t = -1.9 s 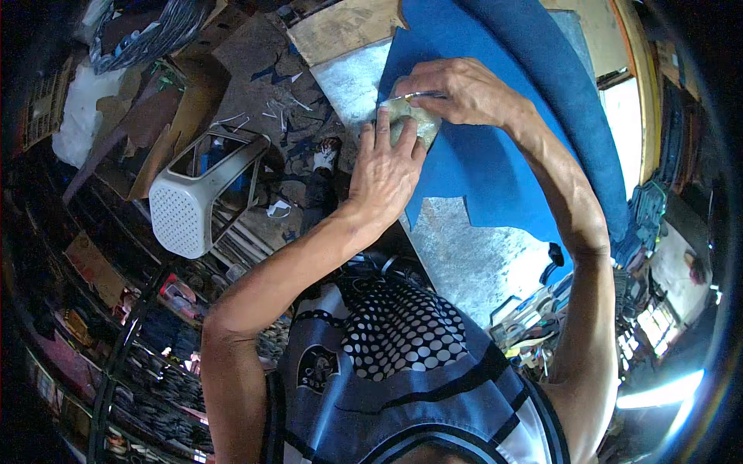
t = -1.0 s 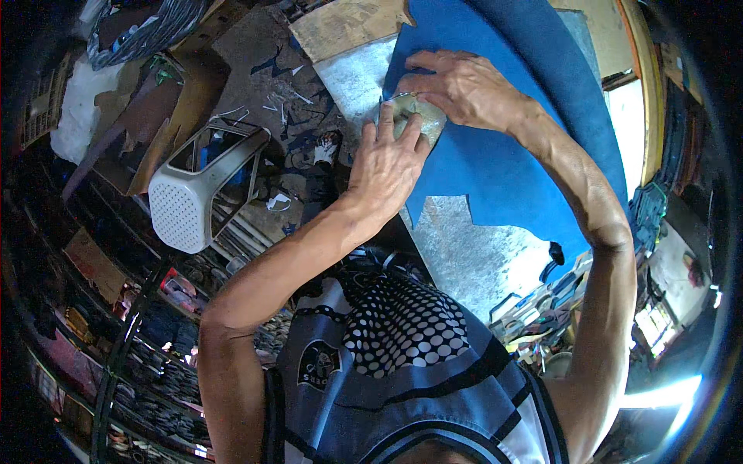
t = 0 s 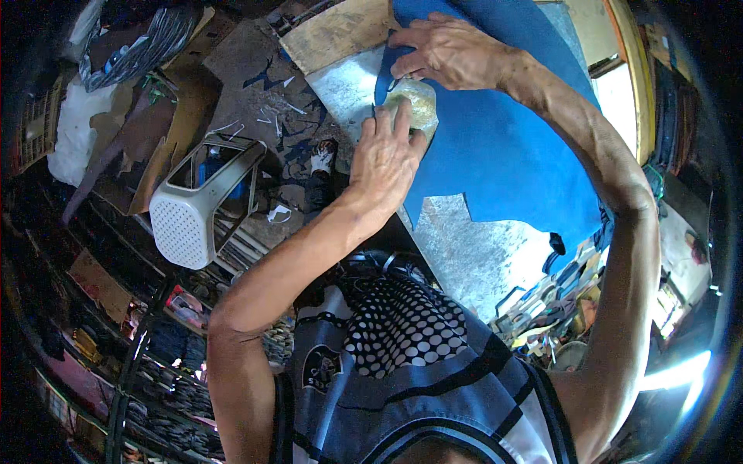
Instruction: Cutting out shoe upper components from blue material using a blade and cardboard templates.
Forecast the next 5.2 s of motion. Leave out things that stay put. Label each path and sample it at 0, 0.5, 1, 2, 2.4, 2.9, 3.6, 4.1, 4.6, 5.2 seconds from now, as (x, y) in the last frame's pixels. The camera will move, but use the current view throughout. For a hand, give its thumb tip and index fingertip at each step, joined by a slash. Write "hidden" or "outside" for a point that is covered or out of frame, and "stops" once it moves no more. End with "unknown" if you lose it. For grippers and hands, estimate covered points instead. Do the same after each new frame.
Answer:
tan cardboard template: (410, 115) (409, 113) (409, 110) (403, 112) (402, 112) (398, 112) (392, 113) (398, 108) (404, 104) (394, 108)
metal-handled cutting knife: (398, 80) (403, 74) (420, 66) (426, 83) (437, 87) (438, 95) (430, 106) (435, 105) (436, 119) (434, 130)
left hand: (405, 151)/(410, 134) (405, 150)/(411, 132) (403, 150)/(407, 129) (392, 154)/(403, 119) (391, 156)/(404, 118) (387, 155)/(401, 116) (381, 152)/(398, 113) unknown
right hand: (417, 75)/(401, 71) (425, 69)/(408, 63) (428, 68)/(414, 62) (436, 87)/(422, 73) (446, 95)/(436, 80) (445, 103)/(436, 88) (433, 112)/(429, 99) (438, 110)/(438, 95) (437, 125)/(439, 111) (436, 136)/(435, 120)

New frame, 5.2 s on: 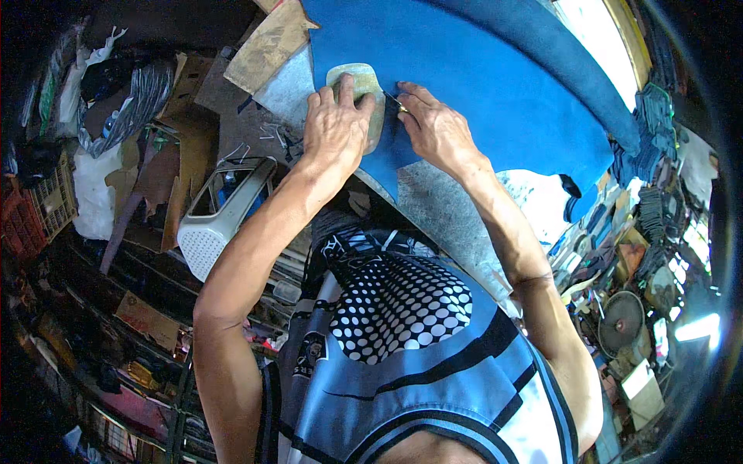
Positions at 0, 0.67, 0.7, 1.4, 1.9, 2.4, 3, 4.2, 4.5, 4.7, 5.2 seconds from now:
tan cardboard template: (359, 101) (354, 108) (354, 108) (357, 106) (305, 94) (487, 172) (559, 207) stops
metal-handled cutting knife: (403, 109) (458, 163) (459, 165) (457, 178) (468, 178) (526, 212) (536, 236) (537, 260) stops
white marking pen: hidden hidden hidden hidden hidden (558, 245) (558, 245) (563, 236) (566, 235) (567, 220) (578, 211)
blue cut shoe piece: hidden hidden hidden (355, 104) (299, 91) (469, 160) (576, 167) (576, 177) (578, 179) stops
left hand: (358, 135)/(367, 94) (336, 84)/(321, 45) (332, 74)/(311, 40) (353, 71)/(338, 51) (274, 75)/(269, 52) (475, 132)/(464, 112) (587, 172)/(580, 160) (554, 198)/(577, 182) (571, 193)/(572, 176) stops
right hand: (406, 114)/(402, 99) (460, 136)/(453, 129) (460, 137)/(451, 130) (467, 142)/(456, 133) (466, 135)/(456, 134) (496, 188)/(491, 178) (508, 236)/(520, 227) (561, 240)/(564, 238) (567, 228)/(566, 221) (570, 214)/(568, 205) (580, 203)/(574, 196)

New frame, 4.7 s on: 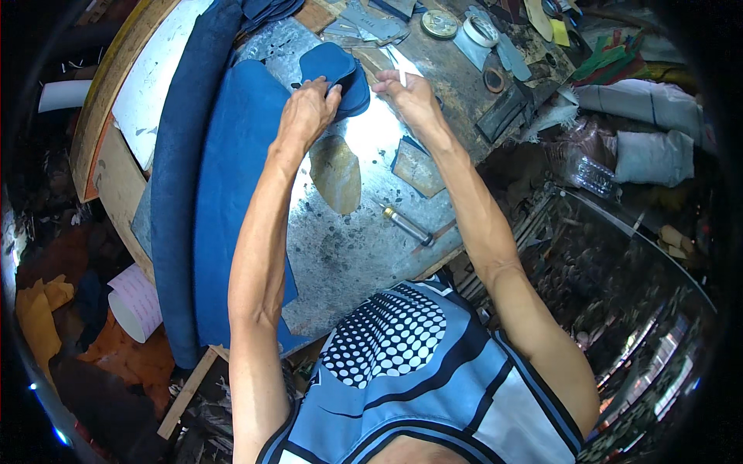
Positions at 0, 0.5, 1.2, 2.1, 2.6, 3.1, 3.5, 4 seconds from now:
white marking pen: (403, 77) (381, 61) (346, 201) (341, 227) (341, 208) (351, 199) (439, 163) (409, 198)
blue cut shoe piece: (327, 67) (327, 66) (290, 202) (301, 253) (298, 272) (299, 270) (297, 282) (279, 263)
blue cut shoe piece: hidden hidden hidden hidden (325, 227) (332, 223) (395, 183) (372, 223)
blue cut shoe piece: hidden hidden hidden hidden hidden (302, 214) (302, 214) (315, 239)
left hand: (337, 87)/(321, 83) (344, 91)/(327, 83) (268, 216)/(285, 191) (274, 272)/(289, 245) (285, 279)/(283, 264) (288, 278)/(282, 265) (284, 289)/(282, 276) (306, 250)/(304, 246)
right hand: (387, 80)/(379, 75) (363, 67)/(359, 72) (319, 216)/(319, 209) (323, 244)/(328, 236) (335, 226)/(335, 196) (344, 207)/(344, 194) (411, 172)/(414, 161) (387, 209)/(388, 201)

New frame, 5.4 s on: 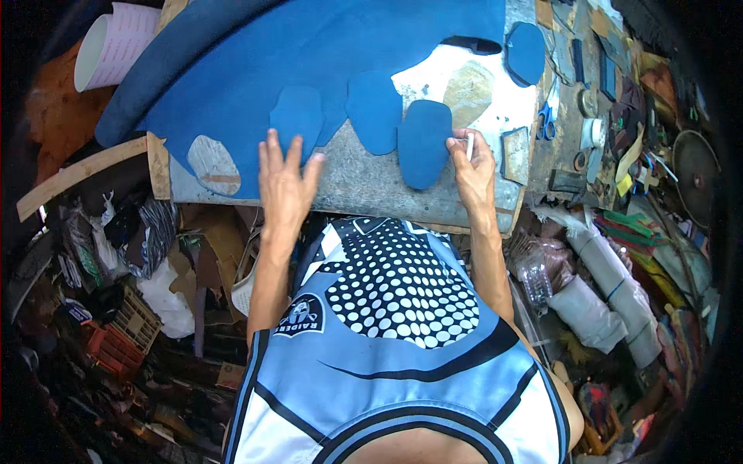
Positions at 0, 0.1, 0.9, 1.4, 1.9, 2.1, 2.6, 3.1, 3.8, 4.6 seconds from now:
white marking pen: (470, 146) (473, 151) (502, 171) (403, 111) (392, 104) (371, 111) (355, 118) (358, 115) (365, 118) (375, 113)
blue cut shoe piece: (297, 122) (298, 122) (310, 108) (300, 126) (302, 127) (301, 129) (304, 128) (307, 128) (327, 130) (327, 130)
blue cut shoe piece: (425, 144) (426, 148) (457, 159) (351, 123) (324, 113) (321, 115) (317, 117) (318, 115) (311, 111) (314, 108)
blue cut shoe piece: (374, 113) (374, 113) (381, 109) (355, 107) stops
left hand: (313, 154)/(288, 132) (327, 157)/(289, 134) (357, 111)/(352, 109) (295, 129)/(284, 125) (321, 150)/(292, 128) (323, 151)/(289, 128) (328, 149)/(291, 128) (331, 148)/(296, 127) (304, 136)/(304, 134) (308, 134)/(304, 132)
right hand: (452, 140)/(453, 136) (453, 145)/(454, 140) (482, 161)/(482, 157) (380, 113)/(382, 105) (369, 86)/(365, 95) (354, 106)/(355, 106) (342, 121)/(339, 114) (346, 117)/(345, 112) (354, 120)/(355, 114) (362, 115)/(365, 111)

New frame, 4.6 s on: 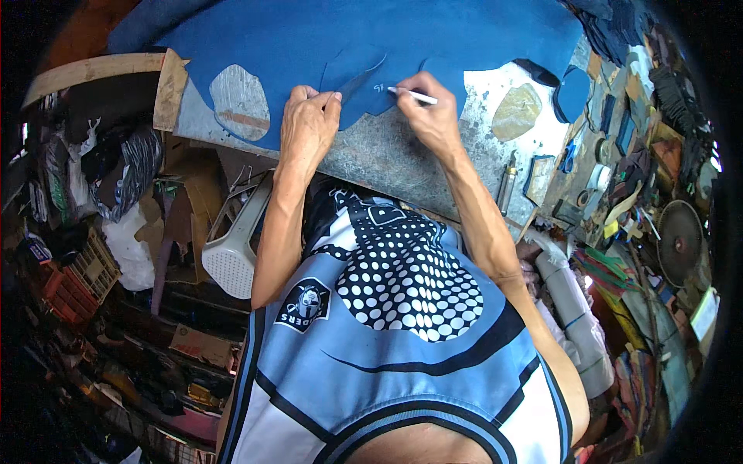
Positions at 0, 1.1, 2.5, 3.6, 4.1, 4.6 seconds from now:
white marking pen: (414, 95) (484, 110) (455, 89) (467, 111) (455, 107) (461, 123)
blue cut shoe piece: (352, 73) (327, 88) (353, 89) (439, 85) (446, 87) (450, 82)
blue cut shoe piece: (445, 81) (448, 87) (435, 98) hidden hidden hidden
left hand: (340, 97)/(331, 94) (428, 122)/(418, 99) (335, 75)/(321, 53) (419, 91)/(431, 69) (428, 92)/(443, 71) (439, 62)/(439, 47)
right hand: (402, 93)/(404, 90) (465, 99)/(462, 97) (438, 86)/(446, 78) (459, 110)/(474, 80) (454, 100)/(461, 79) (455, 106)/(470, 85)

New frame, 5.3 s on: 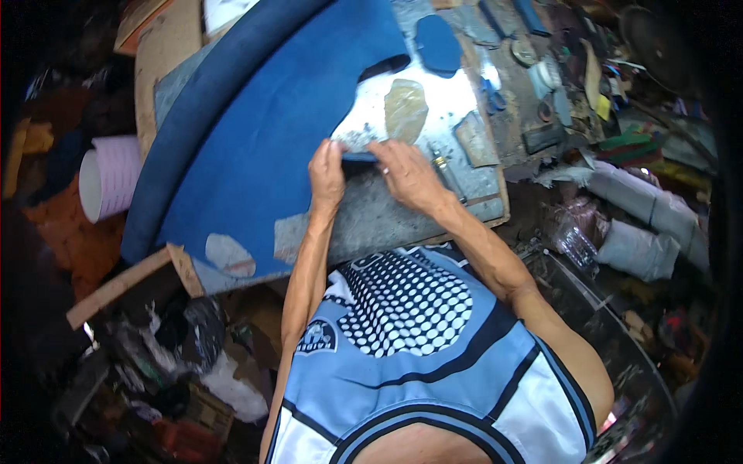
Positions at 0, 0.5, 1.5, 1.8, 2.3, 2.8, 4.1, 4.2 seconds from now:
white marking pen: (384, 171) (435, 140) (491, 27) (468, 89) (449, 87) (438, 52) (510, 87) (519, 85)
blue cut shoe piece: (358, 160) (394, 128) (442, 40) (430, 50) (417, 49) hidden hidden hidden
stack of blue shoe pieces: (438, 45) (438, 45) (438, 45) (438, 45) (438, 45) (424, 43) (480, 87) (489, 85)
left hand: (331, 143)/(342, 150) (371, 110)/(370, 106) (427, 47)/(425, 55) (427, 19)/(421, 15) (410, 21)/(409, 15) (421, 49)/(397, 30) (308, 153)/(286, 137) (300, 158)/(280, 142)
right hand: (385, 167)/(371, 145) (419, 135)/(413, 114) (468, 27)/(464, 21) (443, 76)/(443, 80) (428, 72)/(424, 75) (423, 48)/(434, 61) (504, 85)/(513, 81) (514, 84)/(522, 80)

